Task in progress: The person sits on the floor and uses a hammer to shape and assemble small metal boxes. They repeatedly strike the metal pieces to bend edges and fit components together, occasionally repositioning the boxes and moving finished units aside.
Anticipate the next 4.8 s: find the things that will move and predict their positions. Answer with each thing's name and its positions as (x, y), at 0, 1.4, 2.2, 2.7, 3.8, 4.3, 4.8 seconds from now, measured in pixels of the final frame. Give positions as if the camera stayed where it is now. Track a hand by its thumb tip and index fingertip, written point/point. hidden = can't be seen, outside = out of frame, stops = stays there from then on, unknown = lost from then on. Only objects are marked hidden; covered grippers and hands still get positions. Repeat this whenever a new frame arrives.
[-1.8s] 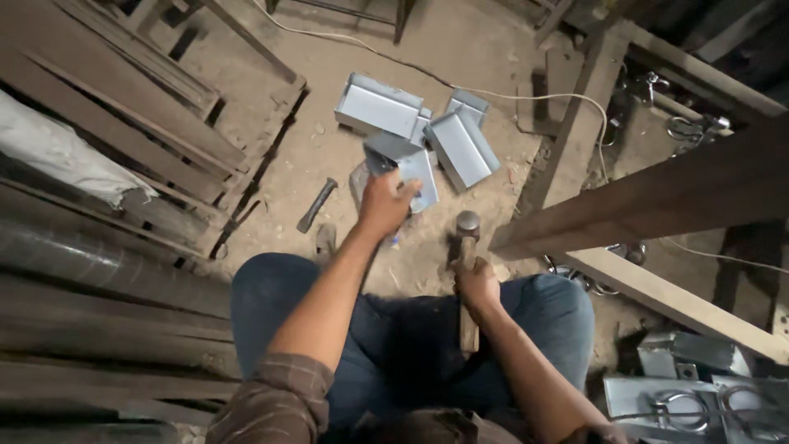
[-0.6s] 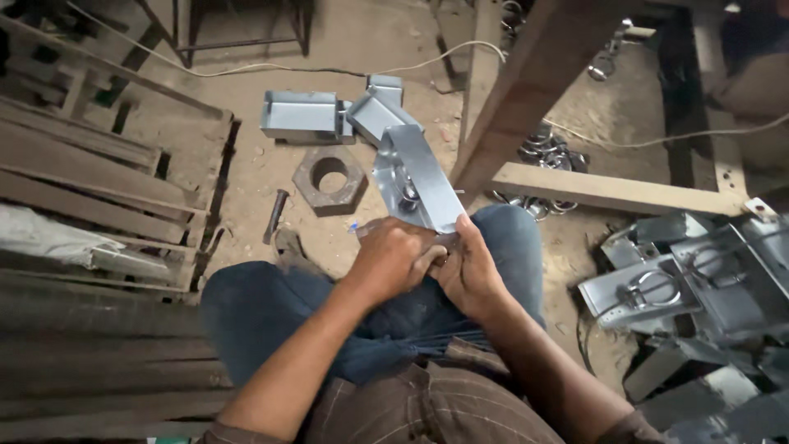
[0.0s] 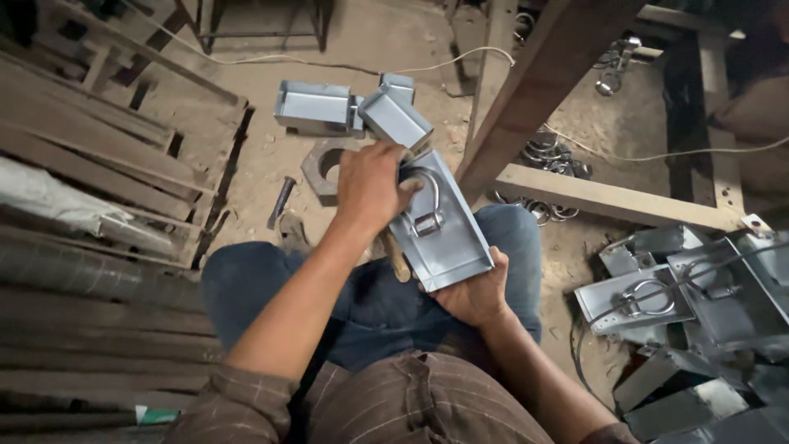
metal box with ring latch: (436, 222) (457, 194) (457, 191) (458, 202) (654, 218) outside outside
left hand: (417, 186)/(405, 150) (470, 259)/(485, 202) (479, 293)/(494, 234) (448, 208)/(462, 179) (438, 285)/(462, 267) (430, 285)/(452, 268) (426, 296)/(445, 280)
right hand: (496, 244)/(436, 231) (506, 247)/(453, 225) (496, 248)/(466, 237) (498, 235)/(442, 222) (570, 284)/(518, 237) outside outside

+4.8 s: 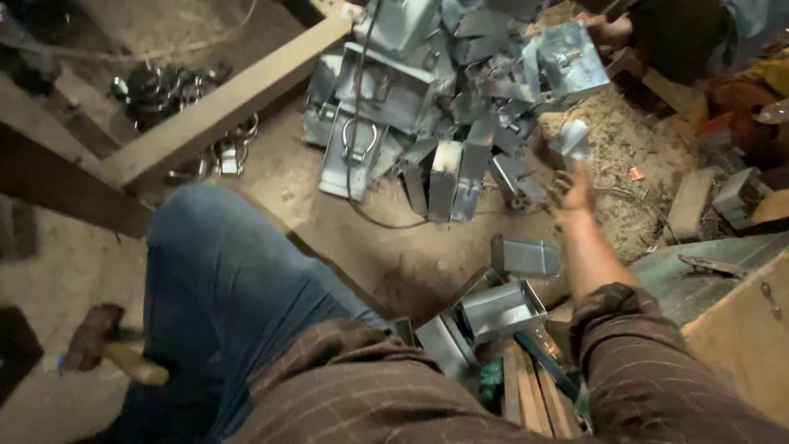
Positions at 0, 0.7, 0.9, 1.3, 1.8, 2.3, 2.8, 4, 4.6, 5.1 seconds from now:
wooden-handled hammer: (113, 349) (113, 349) (113, 349) (113, 349) (113, 349) (113, 349) (113, 349) (113, 349) (113, 349) (195, 320)
metal box with ring latch: (571, 142) (545, 120) (545, 120) (545, 120) (545, 120) hidden hidden hidden hidden hidden
plain open metal box: (502, 310) (502, 310) (502, 310) (470, 305) (483, 316) (385, 330) (185, 359) outside outside outside
left hand: (225, 361)/(213, 338) (250, 390)/(237, 370) (252, 388)/(240, 366) (250, 381)/(238, 360) (200, 404)/(188, 383) outside (168, 375)/(126, 321) (71, 420)/(94, 361) (6, 382)/outside (54, 361)/outside
right hand: (587, 159)/(559, 171) (557, 148)/(537, 162) (561, 163)/(545, 175) (515, 302)/(511, 292) (525, 304)/(525, 298) (470, 220)/(480, 218) (264, 197)/(305, 187) (182, 298)/(186, 297) (211, 327)/(205, 308) (216, 310)/(225, 293)

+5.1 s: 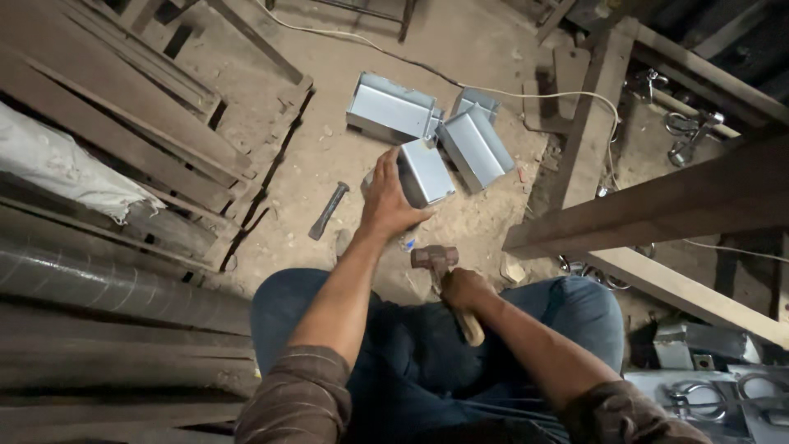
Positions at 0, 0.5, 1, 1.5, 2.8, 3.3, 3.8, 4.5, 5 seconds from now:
wooden-handled hammer: (444, 279) (523, 241) (463, 235) (512, 274) (500, 149) (534, 226) (553, 305) stops
plain open metal box: (423, 174) (424, 175) (424, 170) (426, 185) (442, 190) (442, 180) (425, 180) (430, 183) (429, 197)
left hand: (429, 212)/(395, 146) (431, 214)/(397, 147) (434, 218)/(401, 151) (436, 217)/(400, 148) (448, 229)/(409, 165) (451, 217)/(407, 153) (423, 206)/(406, 156) (431, 213)/(407, 154) (436, 207)/(417, 162)
right hand: (444, 287)/(454, 286) (519, 278)/(518, 276) (474, 262)/(478, 268) (514, 286)/(505, 309) (498, 173)/(498, 205) (537, 237)/(531, 265) (542, 313)/(545, 338) (528, 313)/(534, 342) (533, 316)/(537, 343)

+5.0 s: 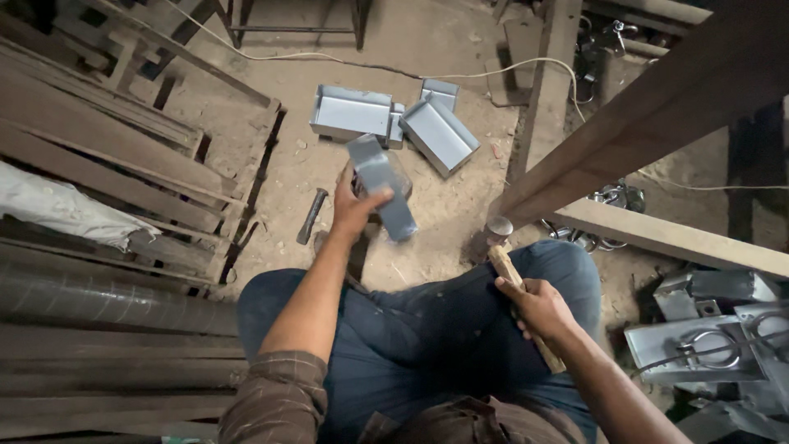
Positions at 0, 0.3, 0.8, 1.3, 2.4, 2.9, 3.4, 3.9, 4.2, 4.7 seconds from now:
wooden-handled hammer: (508, 271) (506, 269) (506, 266) (506, 269) (425, 185) (428, 166) (427, 177) (466, 245) (469, 251) (465, 201)
plain open metal box: (382, 187) (385, 191) (375, 187) (366, 197) (349, 192) (348, 187) (347, 190) (347, 187) (357, 183) (381, 176)
left hand: (389, 196)/(367, 158) (347, 171)/(376, 171) (347, 171)/(364, 169) (357, 186)/(360, 163) (365, 193)/(367, 176) (365, 190)/(367, 176) (363, 184)/(364, 171) (362, 184)/(364, 172) (361, 165)/(364, 151) (358, 189)/(341, 163)
right hand: (498, 281)/(509, 308) (497, 279)/(509, 307) (496, 274)/(509, 301) (497, 277)/(510, 303) (424, 202)/(441, 211) (431, 191)/(445, 201) (427, 194)/(445, 195) (467, 252)/(466, 276) (466, 254)/(468, 278) (467, 226)/(474, 243)

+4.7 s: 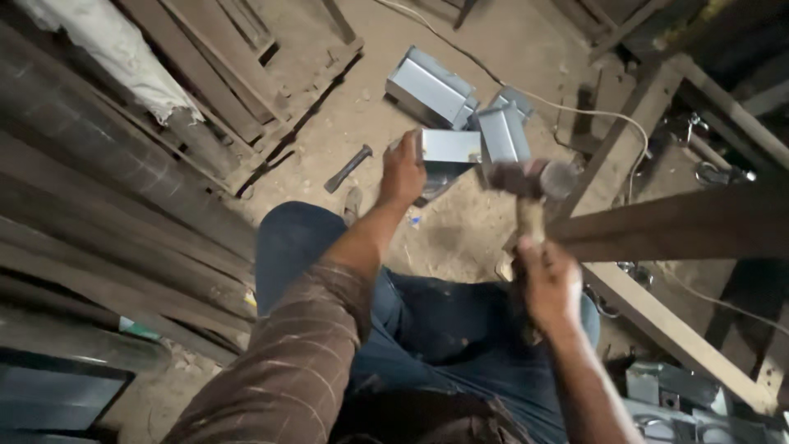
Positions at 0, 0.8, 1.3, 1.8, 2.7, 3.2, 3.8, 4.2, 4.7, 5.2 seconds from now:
wooden-handled hammer: (531, 220) (458, 141) (470, 163) (516, 248) (494, 193) (482, 198) (478, 185) (486, 208) (504, 270) (493, 264)
plain open metal box: (446, 160) (446, 160) (449, 168) (420, 163) (418, 159) (409, 157) (412, 153) (410, 157) (466, 201) (426, 179)
left hand: (417, 163)/(416, 131) (424, 167)/(417, 141) (426, 182)/(422, 150) (438, 168)/(448, 156) (437, 169)/(442, 160) (432, 158)/(435, 154) (436, 158)/(438, 152) (432, 156)/(434, 153) (446, 177)/(478, 157) (431, 157)/(436, 155)
right hand: (524, 243)/(519, 262) (455, 158)/(468, 186) (466, 182)/(469, 206) (512, 247)/(502, 276) (485, 215)/(489, 227) (475, 210)/(485, 214) (475, 192)/(480, 200) (482, 212)/(480, 239) (489, 267)/(487, 284) (477, 264)/(476, 289)

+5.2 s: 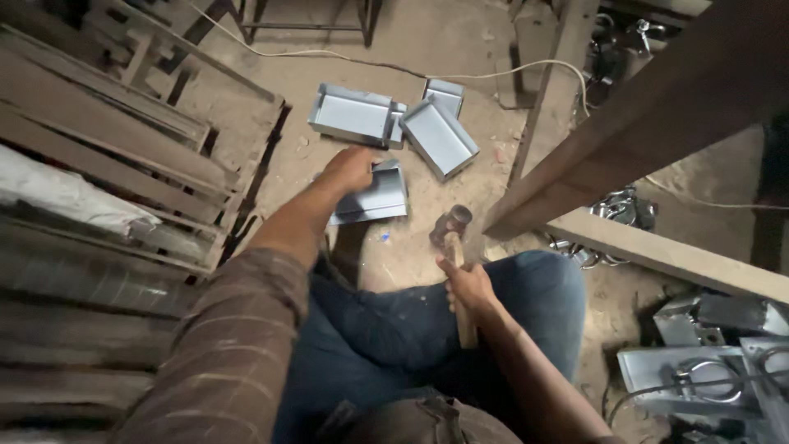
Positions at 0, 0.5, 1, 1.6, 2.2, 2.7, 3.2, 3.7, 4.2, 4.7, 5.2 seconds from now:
wooden-handled hammer: (455, 252) (450, 251) (458, 250) (457, 250) (426, 200) (419, 201) (453, 204) (391, 200) (431, 228) (473, 262) (474, 268)
plain open metal box: (370, 195) (355, 186) (388, 172) (380, 178) (347, 189) (345, 191) (396, 158) (402, 163) (408, 162) (353, 186) (352, 189)
left hand: (364, 174)/(371, 170) (374, 196)/(373, 179) (352, 137)/(347, 157) (360, 145)/(357, 159) (359, 161)/(355, 174) (355, 170)/(356, 176) (350, 154)/(363, 162) (357, 164)/(374, 176) (362, 165)/(374, 177) (331, 174)/(342, 176) (338, 185)/(330, 193)
right hand: (439, 258)/(449, 281) (436, 258)/(444, 278) (443, 256)/(450, 276) (443, 257)/(450, 275) (423, 212)/(427, 227) (414, 214)/(424, 231) (449, 211)/(453, 240) (392, 219)/(408, 232) (426, 238)/(439, 261) (459, 271)/(467, 286) (460, 278)/(470, 297)

